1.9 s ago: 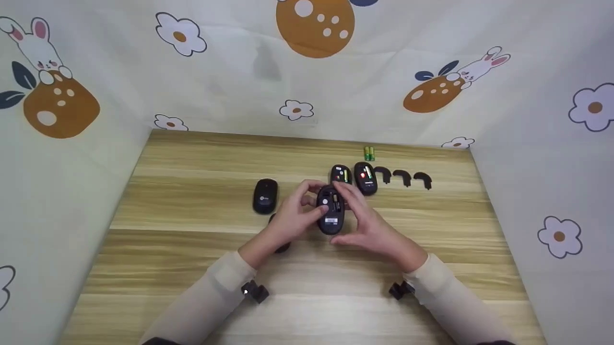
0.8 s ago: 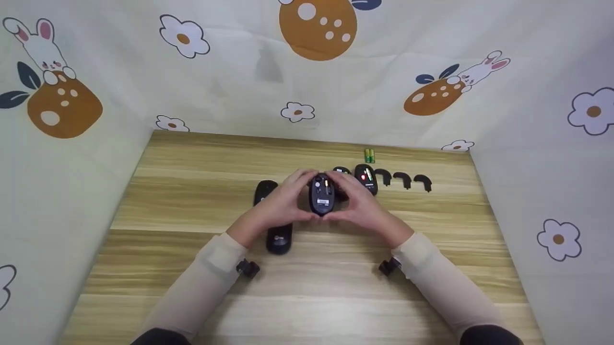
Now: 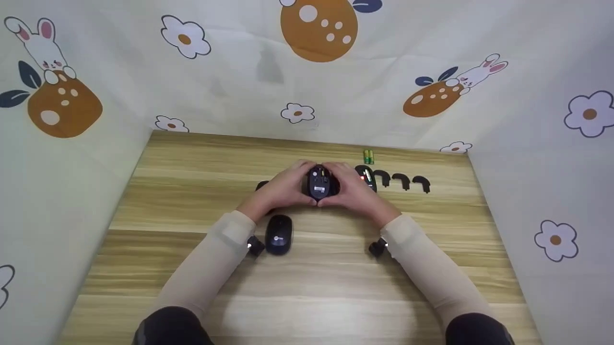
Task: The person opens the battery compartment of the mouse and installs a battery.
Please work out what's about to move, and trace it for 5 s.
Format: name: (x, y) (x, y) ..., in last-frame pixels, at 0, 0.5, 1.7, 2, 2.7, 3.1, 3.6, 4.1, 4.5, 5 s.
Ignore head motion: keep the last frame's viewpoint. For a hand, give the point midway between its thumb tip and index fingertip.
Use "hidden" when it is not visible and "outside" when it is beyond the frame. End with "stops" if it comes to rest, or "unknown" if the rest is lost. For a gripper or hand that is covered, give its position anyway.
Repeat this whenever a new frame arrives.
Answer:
left hand: (313, 186) (313, 187) (312, 187) (307, 186) (288, 209) (276, 224) (271, 235) (272, 241) (275, 240) (284, 237)
right hand: (316, 187) (314, 188) (317, 188) (318, 190) (307, 218) (295, 230) (286, 234) (276, 241) (277, 239) (287, 235)

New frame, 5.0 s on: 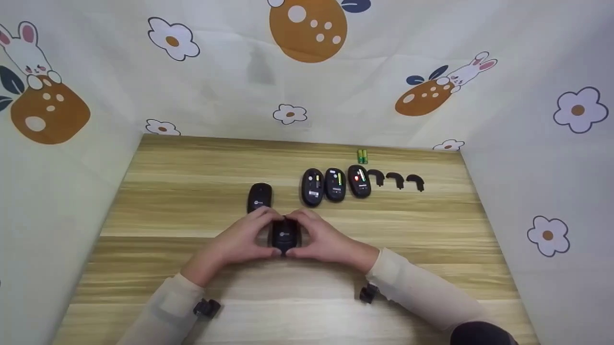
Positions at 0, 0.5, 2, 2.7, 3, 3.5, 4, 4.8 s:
black wireless mouse: (284, 234) (300, 228) (327, 207) (327, 206) (326, 212) (325, 216) (327, 219) (328, 225)
left hand: (279, 239) (294, 231) (320, 212) (322, 210) (321, 207) (321, 207) (323, 210) (324, 217)
right hand: (282, 238) (299, 229) (327, 210) (326, 209) (327, 207) (326, 207) (325, 210) (326, 217)

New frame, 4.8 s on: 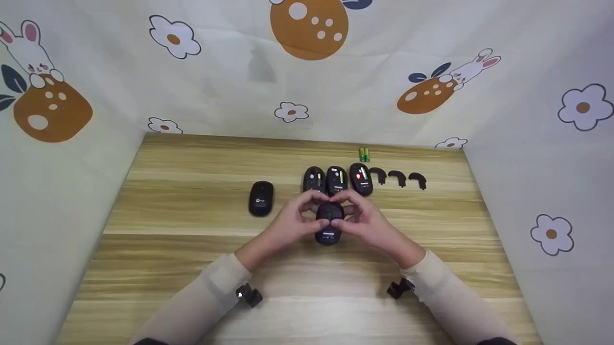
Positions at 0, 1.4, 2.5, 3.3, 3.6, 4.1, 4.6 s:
black battery cover: (330, 211) (349, 192) (402, 178) (429, 176) (434, 175) stops
right hand: (327, 216) (346, 194) (398, 181) (426, 178) (431, 177) stops

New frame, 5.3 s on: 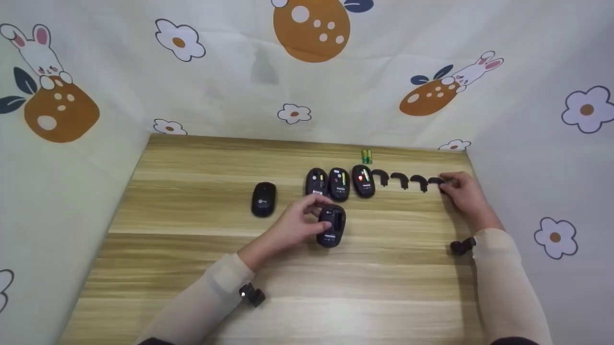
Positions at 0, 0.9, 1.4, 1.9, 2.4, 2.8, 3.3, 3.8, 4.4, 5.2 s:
green and yellow battery: (369, 156) (369, 156) (369, 156) (369, 156) (368, 156) (373, 155) (381, 150) (377, 156) (364, 171) (345, 201)
right hand: (438, 183) (402, 166) (375, 157) (367, 158) (363, 159) (368, 158) (377, 154) (373, 160) (361, 175) (344, 201)

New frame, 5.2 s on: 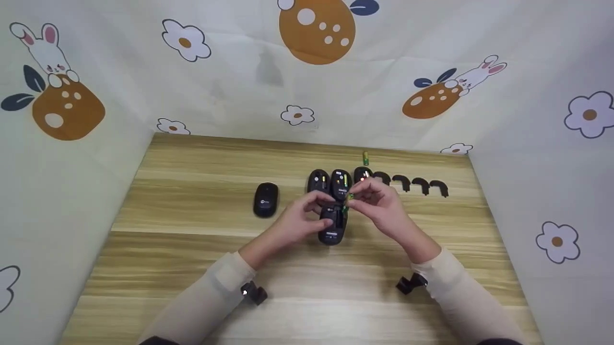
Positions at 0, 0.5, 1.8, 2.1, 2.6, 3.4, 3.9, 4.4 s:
black wireless mouse: (333, 223) (333, 223) (335, 218) (335, 218) (336, 218) (335, 219) (331, 215) (323, 209)
green and yellow battery: (348, 202) (341, 212) (341, 212) (342, 212) (344, 213) (342, 212) (337, 208) (329, 202)
left hand: (329, 216) (329, 216) (331, 211) (331, 211) (333, 212) (330, 210) (326, 206) (317, 211)
right hand: (347, 203) (339, 210) (338, 207) (337, 208) (338, 208) (334, 210) (330, 219) (322, 212)

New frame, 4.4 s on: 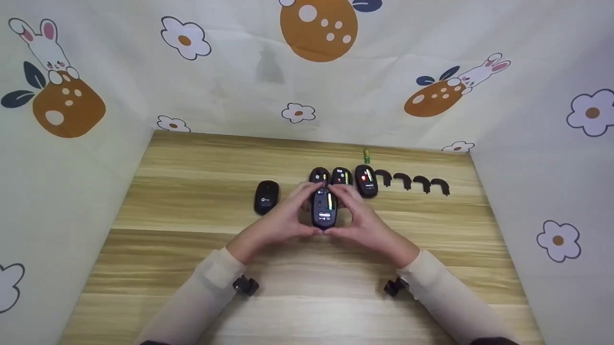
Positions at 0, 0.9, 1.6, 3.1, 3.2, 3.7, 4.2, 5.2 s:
black wireless mouse: (324, 208) (301, 189) (298, 185) (295, 187) stops
green and yellow battery: (330, 201) (307, 181) (303, 178) (301, 180) (301, 181) hidden hidden hidden
left hand: (318, 210) (293, 190) (292, 187) (288, 188) (286, 188) (267, 193) (261, 201) (273, 197)
right hand: (323, 211) (301, 192) (296, 189) (295, 190) (293, 190) (276, 197) (267, 202) (278, 198)

